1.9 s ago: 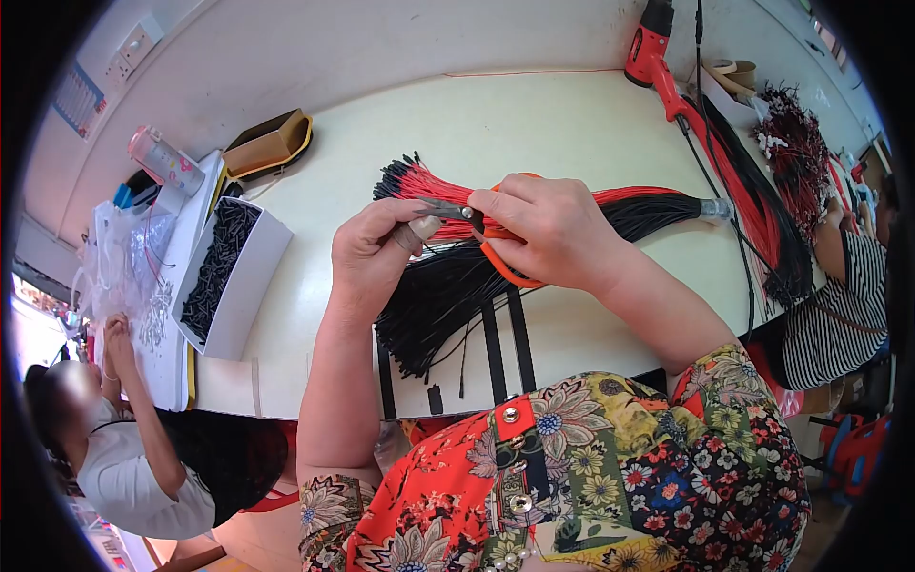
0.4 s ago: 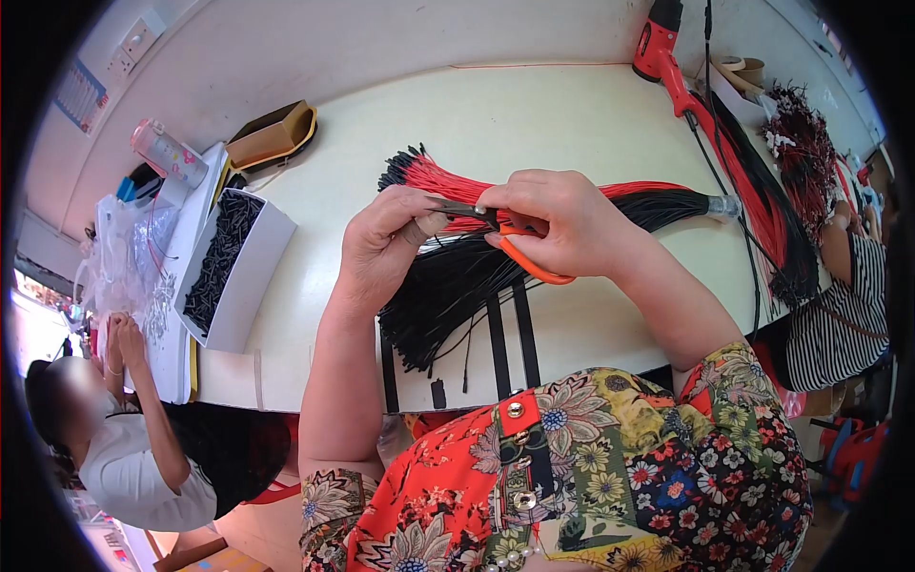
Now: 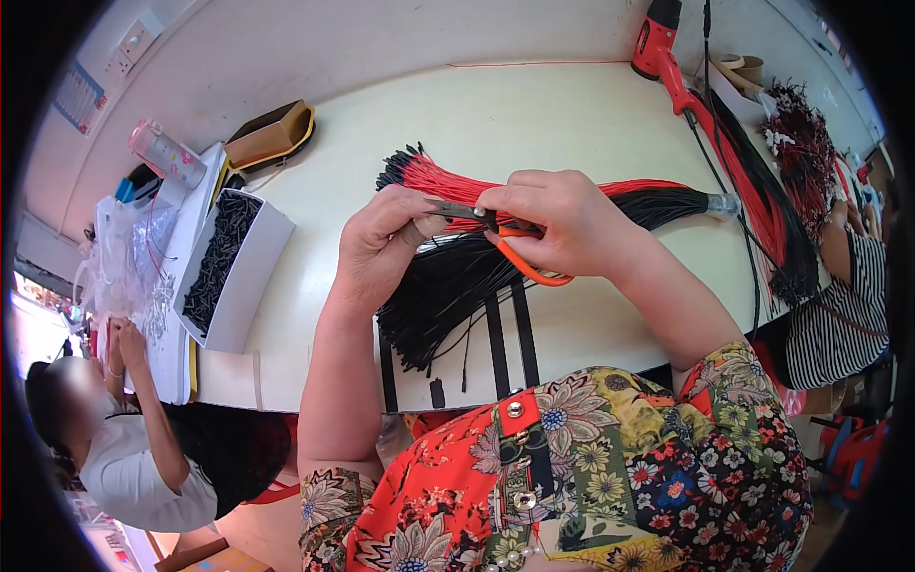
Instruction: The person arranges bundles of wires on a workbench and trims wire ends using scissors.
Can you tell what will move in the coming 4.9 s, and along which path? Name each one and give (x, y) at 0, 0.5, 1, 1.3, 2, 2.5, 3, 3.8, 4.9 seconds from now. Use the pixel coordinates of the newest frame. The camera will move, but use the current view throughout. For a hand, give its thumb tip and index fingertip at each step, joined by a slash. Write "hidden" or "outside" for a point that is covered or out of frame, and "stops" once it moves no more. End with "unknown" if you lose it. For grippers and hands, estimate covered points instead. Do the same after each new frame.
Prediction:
orange-handled scissors: (500, 227) (506, 216) (506, 234) (508, 241) (507, 247) (501, 225) (502, 229) (501, 234) (530, 146)
left hand: (440, 225)/(439, 212) (439, 223)/(440, 210) (453, 240)/(455, 231) (454, 251)/(456, 247) (454, 256)/(458, 254) (439, 234)/(440, 221) (439, 236)/(440, 218) (439, 239)/(441, 222) (335, 178)/(337, 177)
right hand: (501, 235)/(486, 207) (507, 224)/(490, 197) (511, 236)/(493, 214) (515, 239)/(502, 223) (514, 244)/(497, 229) (501, 242)/(484, 207) (504, 235)/(491, 210) (504, 239)/(489, 216) (540, 143)/(530, 131)

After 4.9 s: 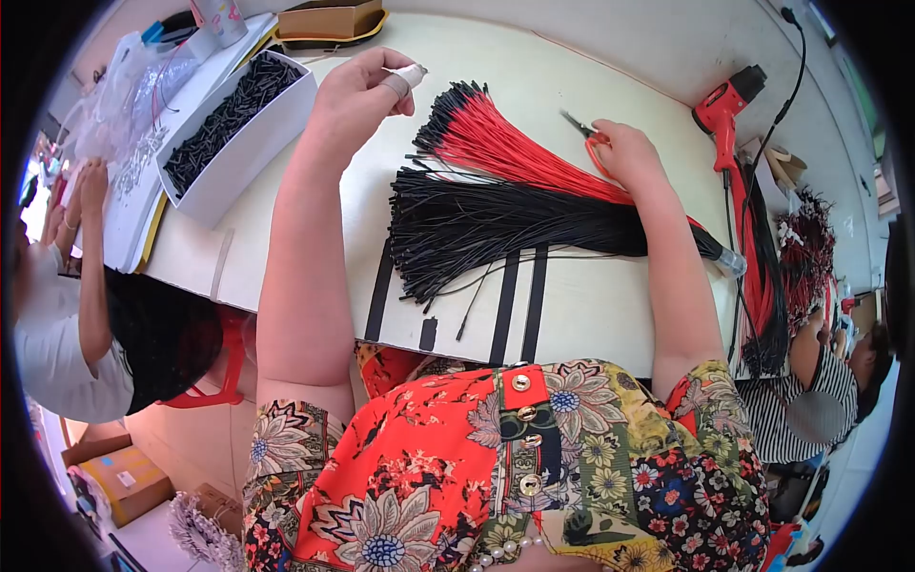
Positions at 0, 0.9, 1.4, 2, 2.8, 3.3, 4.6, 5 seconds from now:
orange-handled scissors: (590, 137) (626, 143) stops
bundle of red and black wires: (536, 203) (536, 203) (501, 197) (532, 209) (569, 207) (568, 206) (564, 203) (557, 201)
left hand: (421, 71)/(418, 73) (386, 68)/(386, 73) (388, 55)/(388, 66) (360, 80)/(361, 87) (407, 81)/(409, 88) (407, 81)/(406, 87) (394, 80)/(396, 85) (389, 78)/(391, 83)
right hand: (602, 139)/(595, 124) (501, 198)/(493, 184) (449, 213)/(442, 164) (480, 209)/(470, 188) (557, 195)/(541, 177) (553, 207)/(540, 179) (553, 176)/(542, 165) (555, 197)/(540, 179)

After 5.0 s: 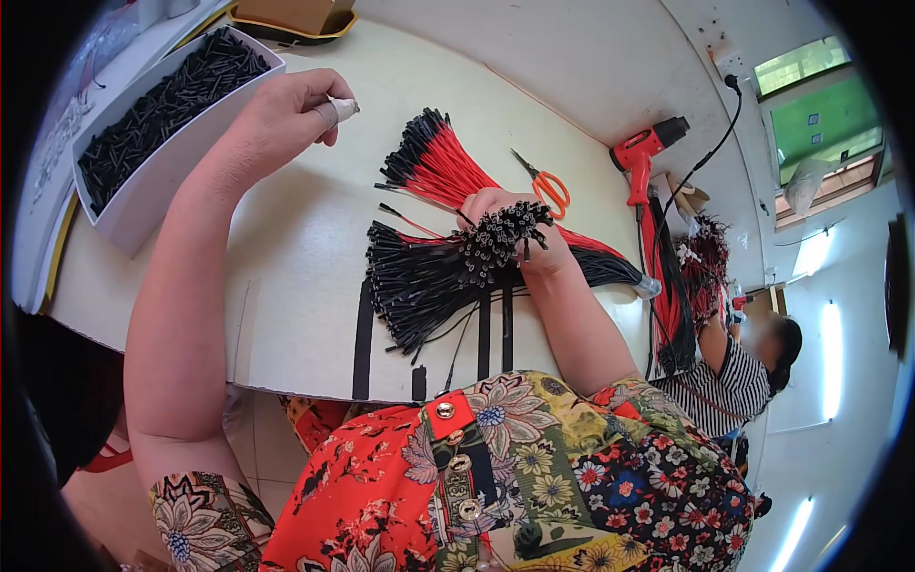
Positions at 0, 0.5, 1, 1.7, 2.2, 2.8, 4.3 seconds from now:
bundle of red and black wires: (486, 243) (488, 245) (492, 241) (488, 241) (466, 240) (452, 239) (470, 218)
left hand: (345, 110)/(344, 115) (342, 110)/(343, 117) (344, 107)/(347, 111) (343, 107)/(345, 110) (330, 107)/(336, 109) (322, 108)/(315, 117) (315, 109)/(315, 115)
right hand: (497, 245)/(480, 226) (492, 255)/(487, 244) (485, 256)/(483, 243) (474, 242)/(469, 224) (441, 202)/(438, 175) (449, 286)/(406, 234) (455, 241)/(451, 185)

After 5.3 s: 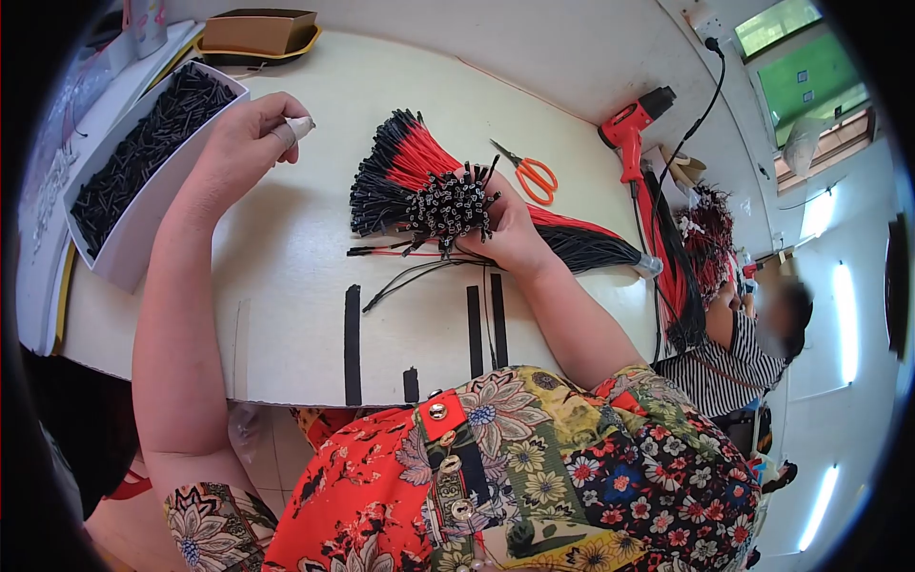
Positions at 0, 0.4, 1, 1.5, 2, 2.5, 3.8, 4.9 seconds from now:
orange-handled scissors: (528, 172) (528, 172) (528, 172) (528, 172) (528, 172) (480, 163) (547, 241) (549, 263)
bundle of red and black wires: (472, 207) (466, 203) (475, 206) (470, 227) (489, 220) (513, 220) stops
left hand: (295, 128)/(302, 131) (350, 157)/(359, 126) (387, 215)/(397, 191) (355, 208)/(353, 200) (345, 140)/(344, 135) (416, 119)/(420, 116) (477, 210)/(485, 193) (482, 237)/(493, 224)
right hand: (455, 233)/(443, 184) (444, 224)/(428, 167) (407, 215)/(400, 173) (397, 212)/(386, 175) (431, 224)/(419, 211) (486, 179)/(485, 162) (507, 257)/(522, 216) (523, 264)/(527, 244)

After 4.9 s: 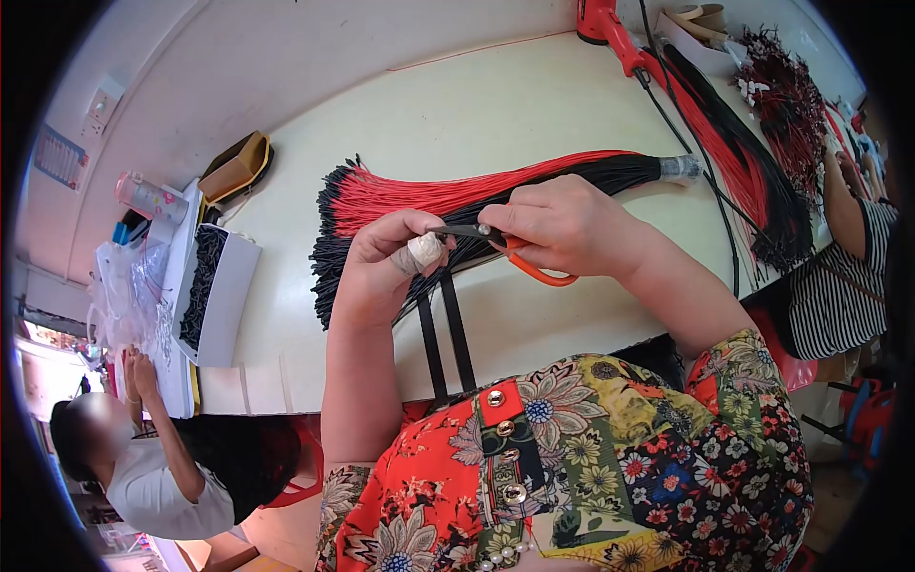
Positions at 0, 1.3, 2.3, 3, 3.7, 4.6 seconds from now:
orange-handled scissors: (505, 243) (508, 230) (514, 226) (517, 235) (516, 237) (522, 213)
left hand: (429, 249)/(436, 229) (432, 225)/(428, 205) (431, 220)/(437, 203) (437, 235)/(441, 218) stops
right hand: (510, 243)/(496, 224) (509, 241)/(496, 215) (518, 235)/(503, 210) (520, 237)/(519, 224) (522, 240)/(509, 223) (519, 220)/(505, 196)

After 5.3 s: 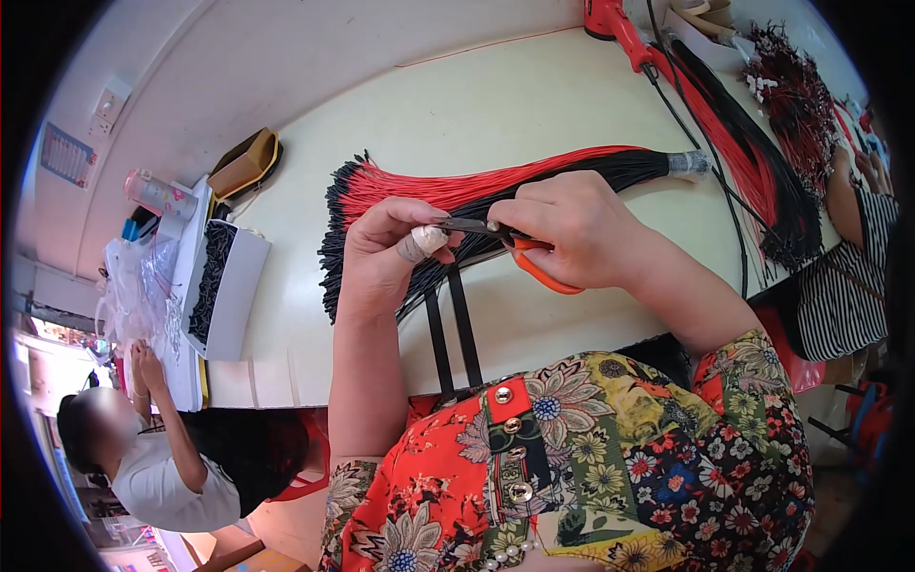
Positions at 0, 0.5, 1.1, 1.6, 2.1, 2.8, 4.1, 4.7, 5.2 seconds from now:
orange-handled scissors: (513, 240) (511, 240) (513, 231) (544, 160) (528, 106) (562, 98) stops
bundle of red and black wires: (472, 204) (472, 204) (472, 204) (472, 204) (472, 204) (463, 181) (491, 152) (493, 148) (490, 162)
left hand: (435, 235)/(432, 214) (437, 233)/(429, 213) (435, 226)/(432, 211) (273, 283)/(264, 266) (236, 254)/(237, 240) (253, 216)/(252, 206) (242, 212)/(243, 198) stops
right hand: (524, 240)/(518, 229) (519, 236)/(512, 224) (511, 235)/(502, 220) (515, 183)/(512, 167) (503, 129)/(491, 111) (409, 250)/(356, 228) (422, 218)/(398, 189) stops

